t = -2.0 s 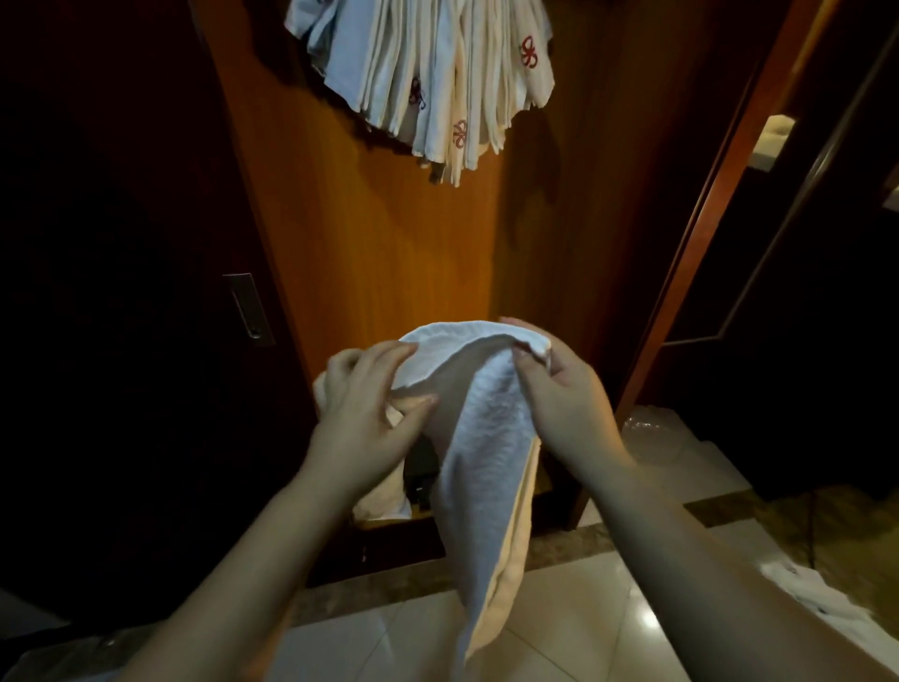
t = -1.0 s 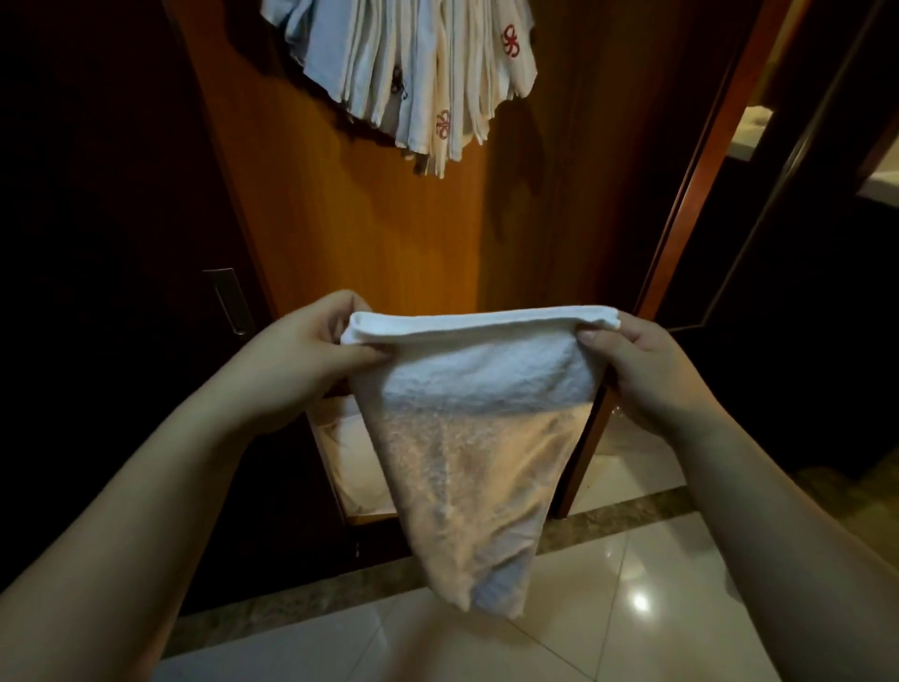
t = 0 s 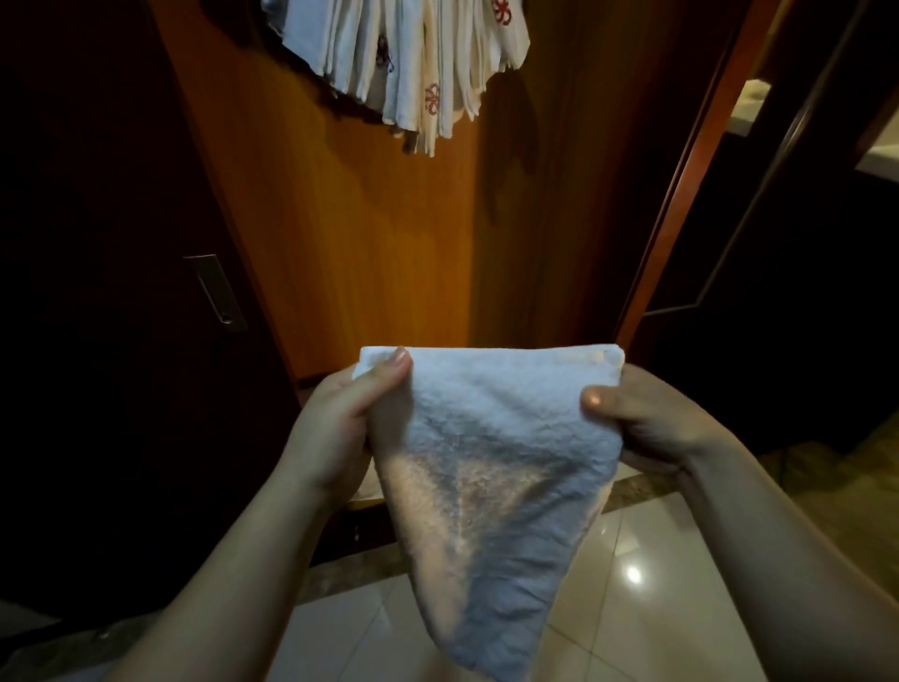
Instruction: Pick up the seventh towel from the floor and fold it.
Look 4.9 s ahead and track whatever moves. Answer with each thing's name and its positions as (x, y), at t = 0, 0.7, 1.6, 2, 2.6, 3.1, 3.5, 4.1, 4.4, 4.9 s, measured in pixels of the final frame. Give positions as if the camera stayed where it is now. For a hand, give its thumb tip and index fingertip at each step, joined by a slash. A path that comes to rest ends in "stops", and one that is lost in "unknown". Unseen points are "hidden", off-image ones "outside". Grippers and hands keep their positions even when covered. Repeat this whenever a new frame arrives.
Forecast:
white towel with red flower logo: (489, 478) (462, 456) (478, 435) (511, 411) (432, 386) (428, 337) (454, 346) (470, 385) (482, 407) (522, 379)
left hand: (407, 359)/(438, 363) (437, 418)/(455, 424) (437, 357)/(415, 311) (497, 307)/(509, 286) (424, 208)/(434, 211) (406, 143)/(413, 144) (412, 111)/(409, 121) (420, 152)/(417, 165) (433, 201)/(414, 215) (432, 272)/(432, 295)
right hand: (566, 394)/(527, 367) (473, 419)/(464, 431) (482, 312)/(460, 331) (538, 193)/(463, 236) (469, 447)/(458, 445) (467, 422)/(461, 399) (516, 381)/(500, 385) (504, 466)/(472, 455) (518, 440)/(469, 427) (549, 275)/(499, 285)

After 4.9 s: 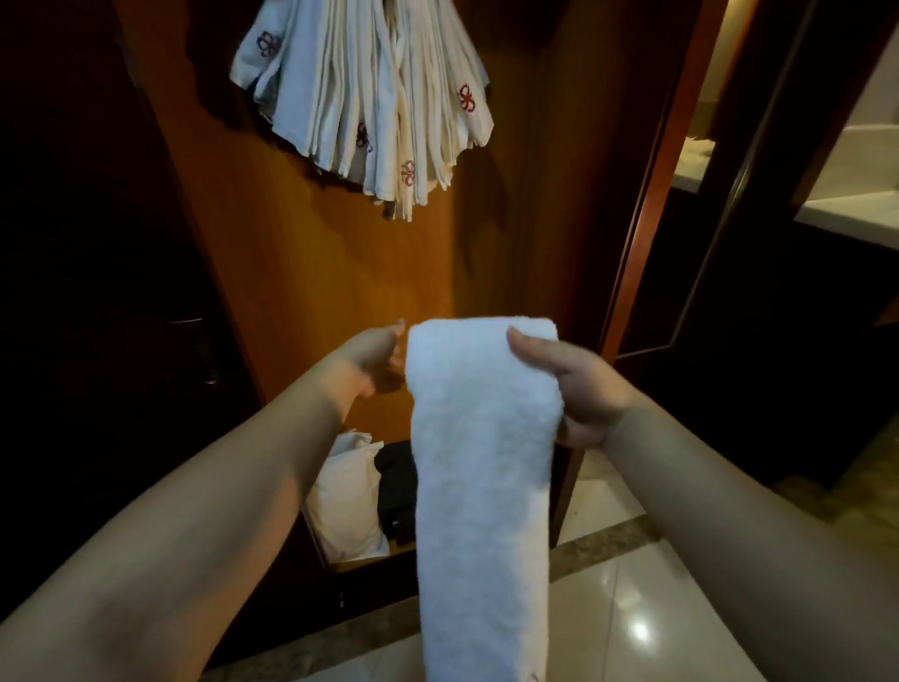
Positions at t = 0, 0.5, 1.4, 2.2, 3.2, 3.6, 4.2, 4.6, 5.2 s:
white towel with red flower logo: (483, 436) (462, 221) (512, 199) (486, 195) (450, 168) (396, 68) (369, 0) outside outside
left hand: (408, 330)/(410, 351) (485, 332)/(442, 258) (315, 330)/(316, 324) (264, 282)/(256, 281) (366, 397)/(358, 373) (363, 249)/(395, 244) (269, 89)/(321, 126) (277, 4)/(283, 20) outside
right hand: (501, 341)/(461, 349) (471, 204)/(484, 207) (592, 139)/(627, 153) (618, 170)/(613, 163) (524, 118)/(544, 143) (438, 52)/(457, 80) outside/(457, 23) outside/(512, 33) outside

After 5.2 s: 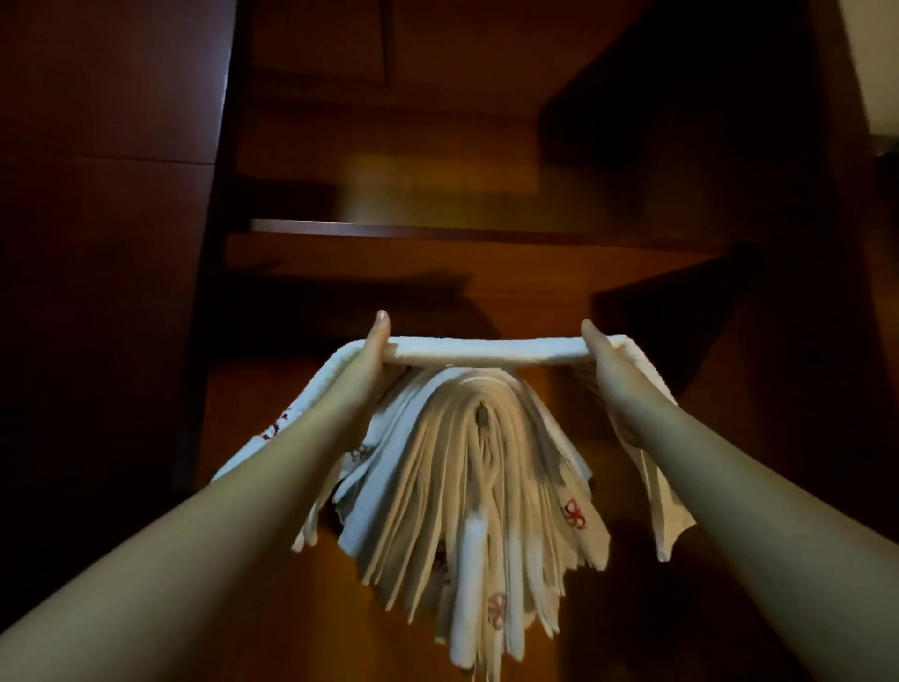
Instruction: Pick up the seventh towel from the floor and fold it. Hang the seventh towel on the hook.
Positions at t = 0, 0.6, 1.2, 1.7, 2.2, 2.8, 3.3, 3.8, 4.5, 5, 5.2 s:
left hand: (390, 315)/(431, 359) (395, 342)/(405, 371) (424, 410)/(450, 418) (385, 492)/(384, 507) (363, 601)/(372, 614) outside unknown
right hand: (579, 316)/(580, 339) (540, 331)/(532, 364) (537, 419)/(517, 425) (562, 497)/(558, 515) (613, 631)/(608, 655) unknown

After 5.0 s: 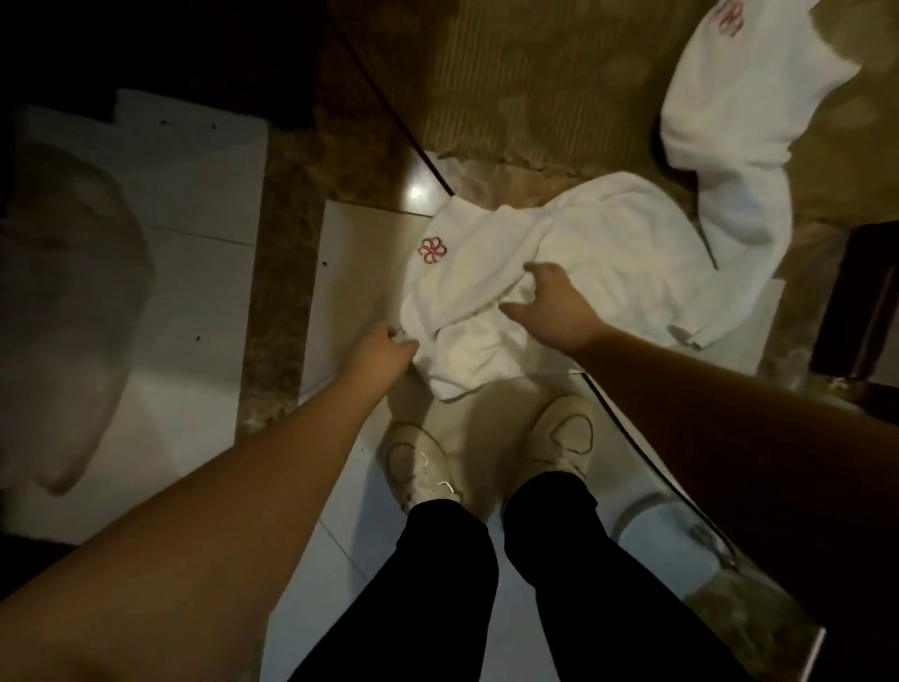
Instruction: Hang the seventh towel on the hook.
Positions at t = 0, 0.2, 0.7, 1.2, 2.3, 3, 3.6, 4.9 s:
white towel with red flower logo: (471, 295) (470, 293) (459, 321) (527, 384) hidden hidden hidden hidden
left hand: (418, 340)/(394, 330) (438, 304)/(402, 293) (425, 336)/(432, 334) (528, 479)/(544, 332) unknown
right hand: (499, 307)/(527, 269) (492, 257)/(534, 209) (503, 318)/(502, 303) (549, 365)/(504, 339) unknown

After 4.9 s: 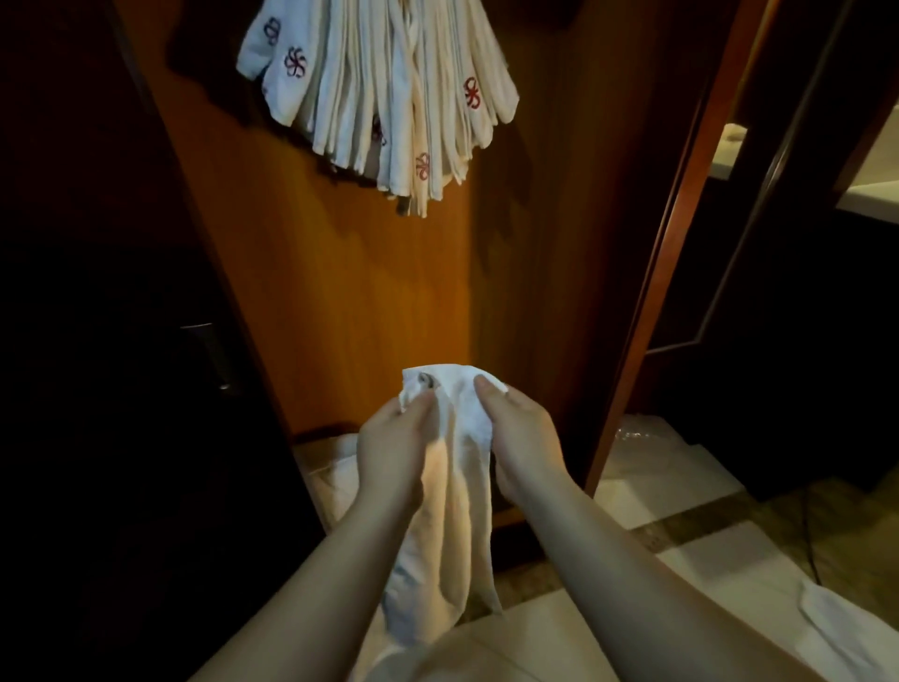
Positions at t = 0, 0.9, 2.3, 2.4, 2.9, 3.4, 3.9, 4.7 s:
white towel with red flower logo: (447, 506) (463, 531) (499, 432) (492, 439) (483, 439) (481, 406) (454, 425) (449, 502)
left hand: (430, 386)/(441, 394) (427, 382)/(471, 390) (390, 301)/(376, 316) (377, 271)/(367, 292) (344, 224)/(335, 233) (312, 212)/(354, 245) (333, 253)/(366, 247) (415, 394)/(443, 385)
right hand: (475, 381)/(467, 381) (456, 406)/(449, 370) (592, 256)/(561, 275) (596, 243)/(565, 254) (637, 208)/(592, 227) (653, 163)/(604, 183) (567, 287)/(521, 277) (466, 382)/(449, 371)

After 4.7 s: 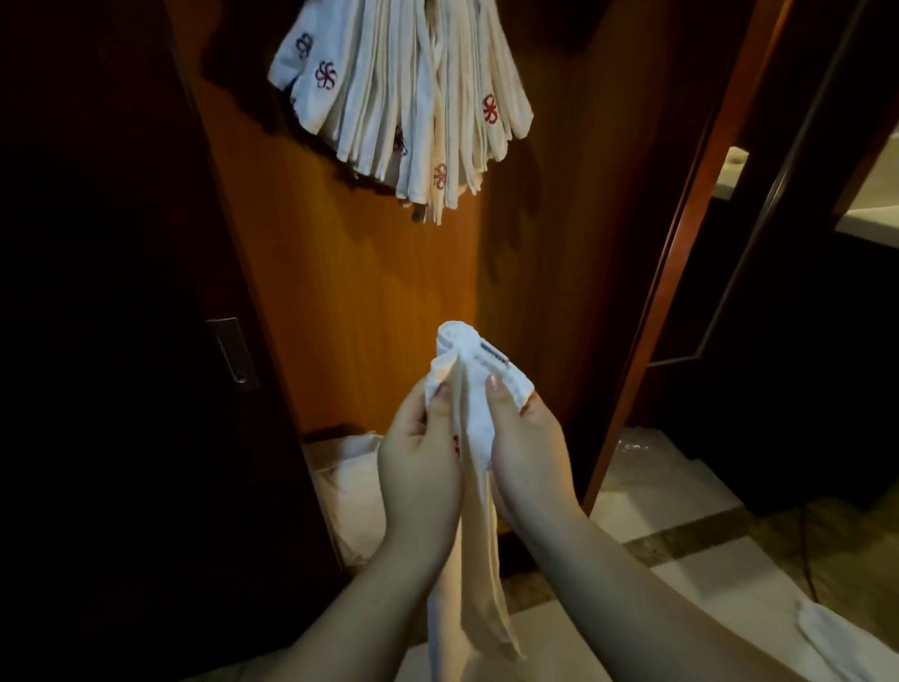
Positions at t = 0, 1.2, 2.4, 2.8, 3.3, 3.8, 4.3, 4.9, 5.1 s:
white towel with red flower logo: (472, 485) (484, 432) (355, 330) (380, 348) (410, 407) (411, 282) (393, 187) (444, 207) (410, 188)
left hand: (444, 383)/(470, 375) (451, 316)/(455, 282) (279, 74)/(283, 89) (270, 79)/(282, 102) (323, 210)/(332, 225) (310, 243)/(340, 277) (394, 308)/(354, 238) (247, 359)/(245, 349) (160, 276)/(148, 255)
right hand: (489, 374)/(472, 365) (465, 248)/(445, 258) (400, 296)/(383, 293) (397, 365)/(373, 353) (447, 378)/(392, 386) (430, 206)/(413, 193) (402, 151)/(419, 137) (502, 149)/(529, 143) (511, 144)/(525, 128)

